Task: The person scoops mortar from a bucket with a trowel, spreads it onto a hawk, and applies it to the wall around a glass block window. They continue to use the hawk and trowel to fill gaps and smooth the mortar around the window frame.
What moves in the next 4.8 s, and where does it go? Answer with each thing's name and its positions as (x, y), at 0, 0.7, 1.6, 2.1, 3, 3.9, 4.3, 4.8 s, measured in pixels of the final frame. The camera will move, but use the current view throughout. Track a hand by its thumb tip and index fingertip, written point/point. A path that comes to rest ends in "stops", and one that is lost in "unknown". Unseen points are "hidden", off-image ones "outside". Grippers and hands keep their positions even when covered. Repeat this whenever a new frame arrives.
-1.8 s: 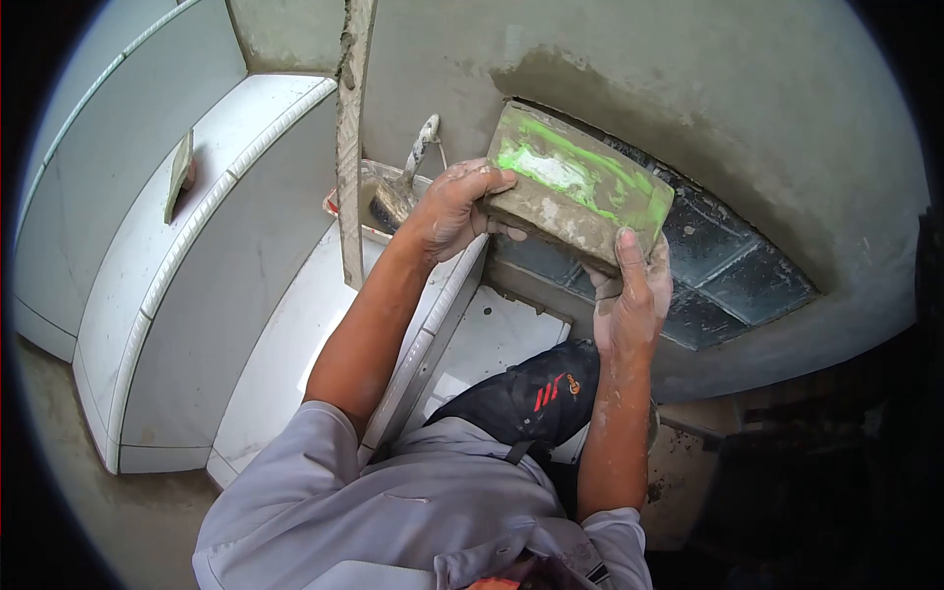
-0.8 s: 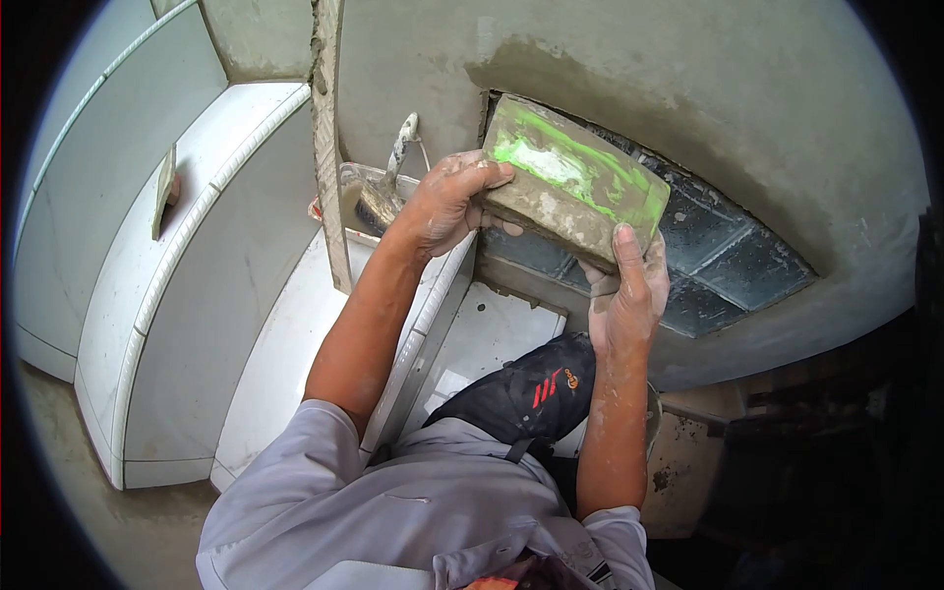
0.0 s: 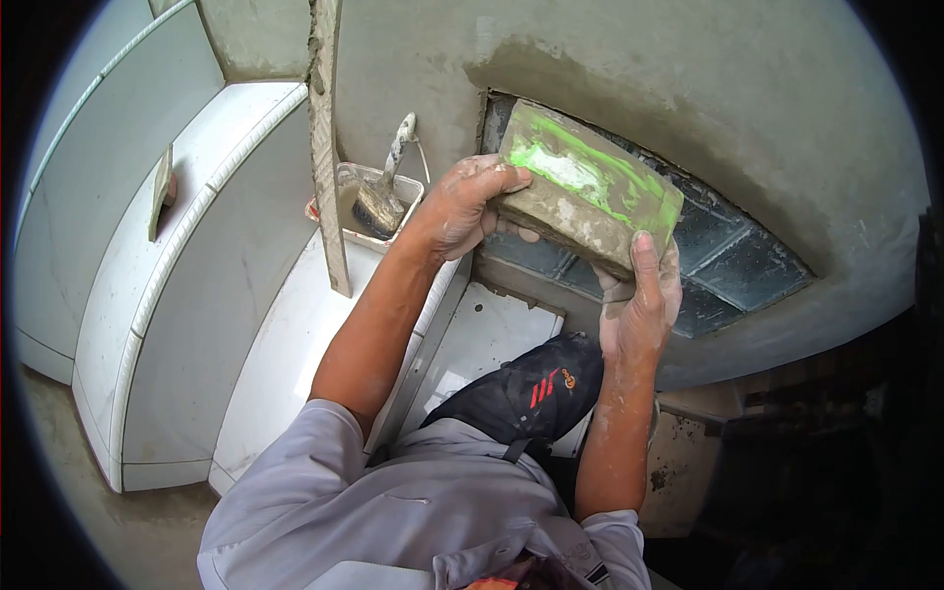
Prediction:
green mortar-covered plastering float: (587, 186) (577, 177) (709, 246) (659, 258) (555, 160) (522, 64) (527, 72) (530, 68)
left hand: (523, 167)/(542, 170) (499, 160)/(521, 164) (681, 239)/(681, 237) (612, 273)/(624, 260) (481, 147)/(531, 164) (553, 276)/(580, 256) (549, 271)/(576, 251) (555, 267)/(579, 246)
right hand: (644, 235)/(650, 213) (632, 219)/(638, 201) (759, 293)/(753, 273) (694, 343)/(701, 298) (591, 247)/(568, 179) (537, 41)/outside (548, 56)/(544, 6) (541, 43)/outside

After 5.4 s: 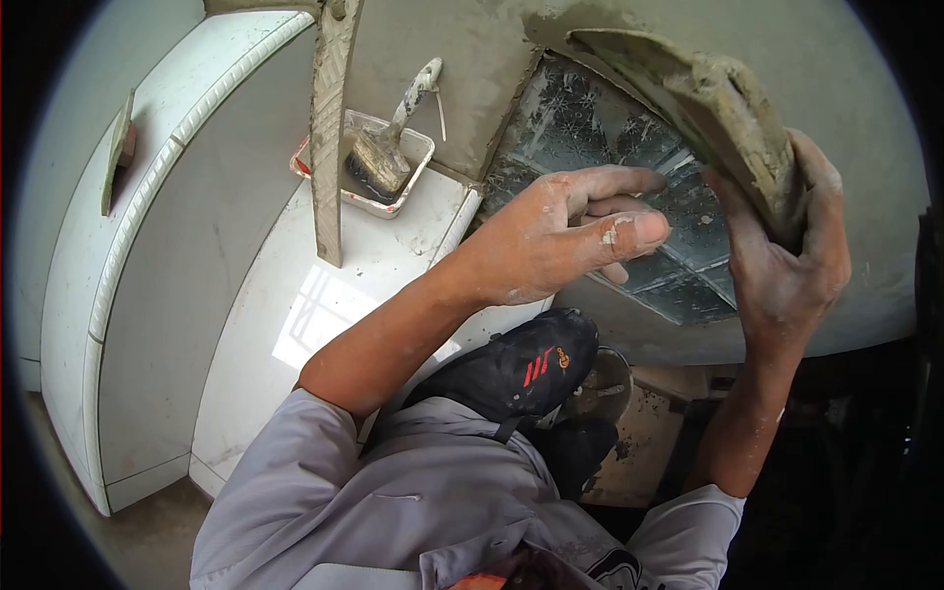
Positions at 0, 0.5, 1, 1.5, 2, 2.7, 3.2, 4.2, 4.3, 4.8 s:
green mortar-covered plastering float: (705, 121) (612, 159) (615, 148) (614, 171) (650, 292) (614, 365) (615, 374) (600, 374) (603, 372) (607, 386)
metal mortar trowel: hidden hidden hidden hidden hidden (641, 396) (612, 394) (622, 414) (620, 423) (631, 388)
left hand: (665, 216)/(661, 195) (578, 164)/(591, 152) (584, 153)/(592, 145) (581, 171)/(594, 167) (651, 338)/(649, 314) (616, 335)/(608, 335) (629, 351)/(613, 352) (616, 352)/(595, 350) (619, 350)/(598, 348) (623, 371)/(607, 368)
right hand: (733, 175)/(776, 121) (615, 239)/(599, 189) (620, 226)/(605, 176) (629, 247)/(607, 189) (620, 346)/(655, 312) (648, 392)/(652, 391) (605, 391)/(608, 395) (617, 433)/(627, 423) (615, 445)/(624, 431) (624, 405)/(630, 394)

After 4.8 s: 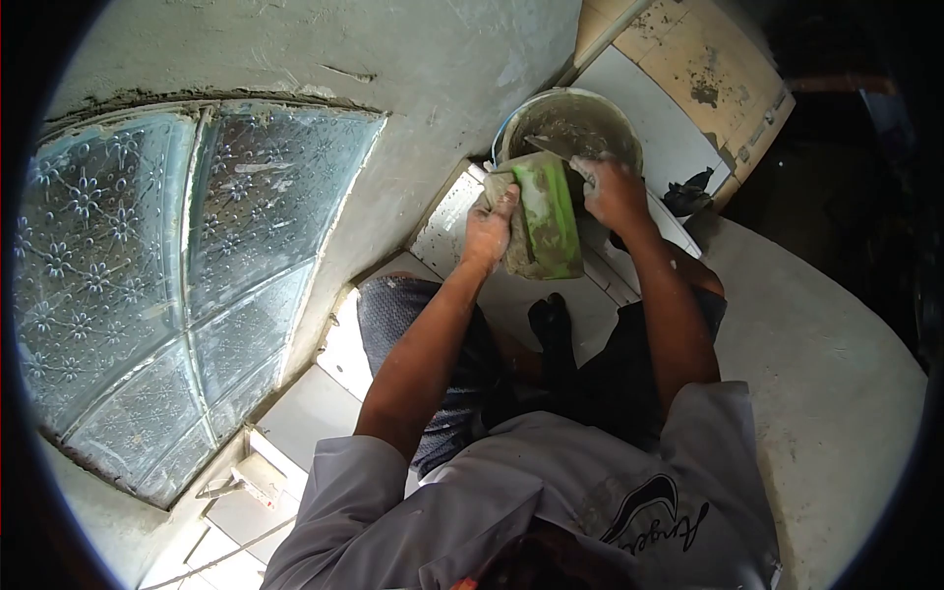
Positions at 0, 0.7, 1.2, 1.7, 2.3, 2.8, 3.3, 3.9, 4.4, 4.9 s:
green mortar-covered plastering float: (534, 217) (518, 183) (528, 167) (544, 188) (560, 204) (476, 249) (223, 501) (204, 539) (196, 550) (194, 545)
metal mortar trowel: (565, 158) (596, 167) (605, 188) (638, 233) (582, 152) (597, 156) hidden hidden hidden hidden
left hand: (513, 185)/(509, 191) (503, 177)/(496, 168) (527, 195)/(508, 170) (512, 227)/(534, 203) (528, 247)/(552, 223) (477, 296)/(452, 257) (265, 547)/(250, 499) (214, 554)/(201, 520) (206, 562)/(192, 529) (204, 559)/(189, 523)
right hand: (590, 186)/(576, 162) (615, 208)/(614, 173) (609, 211)/(611, 186) (672, 274)/(655, 241) (605, 167)/(601, 149) (594, 169)/(589, 153) (310, 551)/(282, 497) (221, 557)/(218, 535) (201, 568)/(203, 544) (195, 564)/(199, 535)

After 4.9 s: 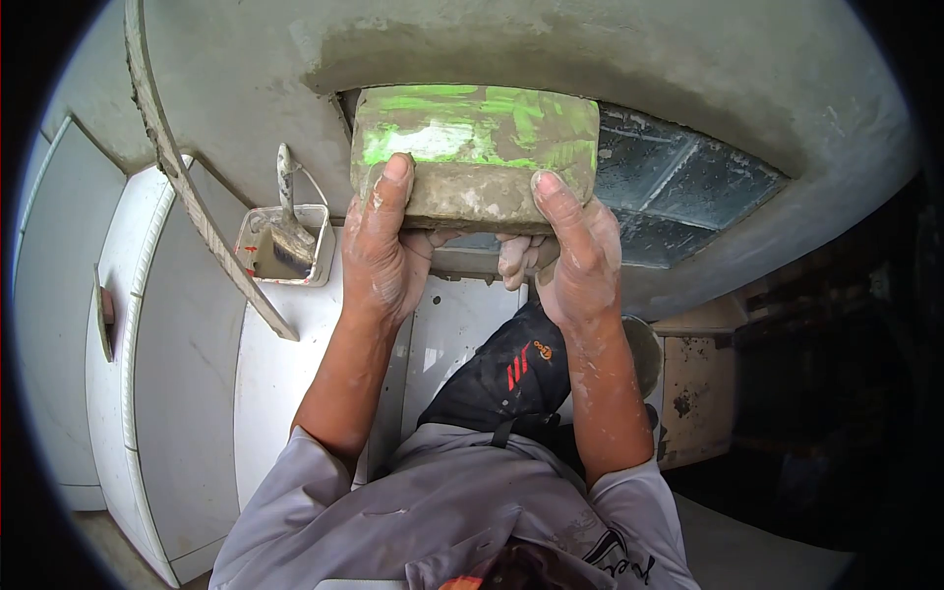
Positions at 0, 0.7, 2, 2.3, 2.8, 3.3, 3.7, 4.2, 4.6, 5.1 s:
green mortar-covered plastering float: (475, 158) (601, 163) (747, 198) (750, 207) (689, 264) (715, 221) (715, 213) (718, 208) (709, 206) (718, 210)
left hand: (387, 156)/(425, 142) (554, 153)/(553, 145) (767, 207)/(742, 188) (772, 224)/(754, 207) (666, 272)/(660, 253) (697, 216)/(688, 206) (698, 208)/(685, 195) (697, 208)/(680, 190) (682, 208)/(666, 193) (699, 211)/(685, 198)
right hand: (551, 172)/(514, 184) (672, 183)/(628, 192) (791, 215)/(760, 213) (800, 227)/(769, 225) (720, 302)/(718, 270) (733, 247)/(731, 226) (733, 235)/(730, 218) (733, 232)/(731, 214) (725, 231)/(722, 213) (736, 238)/(730, 218)

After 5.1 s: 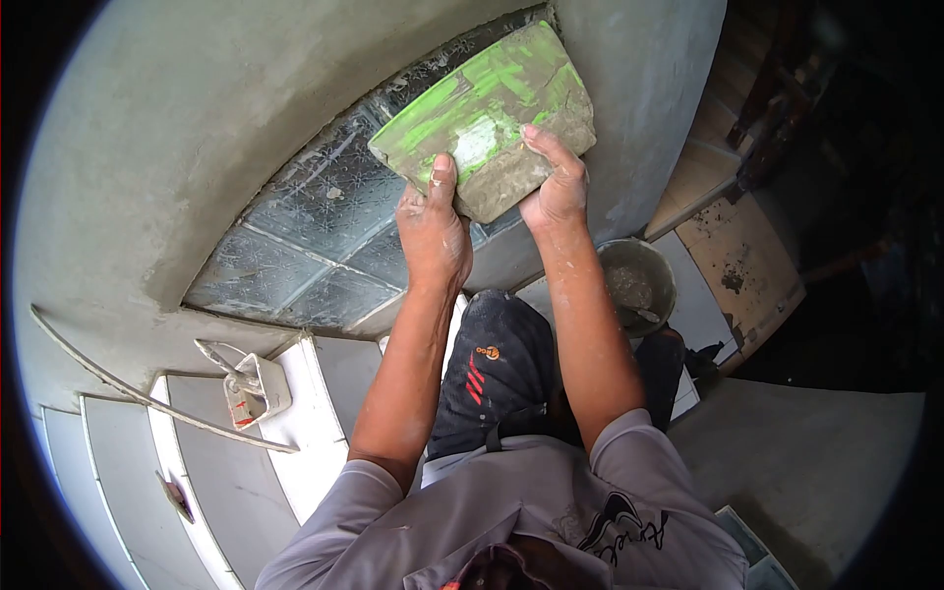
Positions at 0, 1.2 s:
left hand: (442, 155)/(444, 144) (427, 172)/(436, 157)

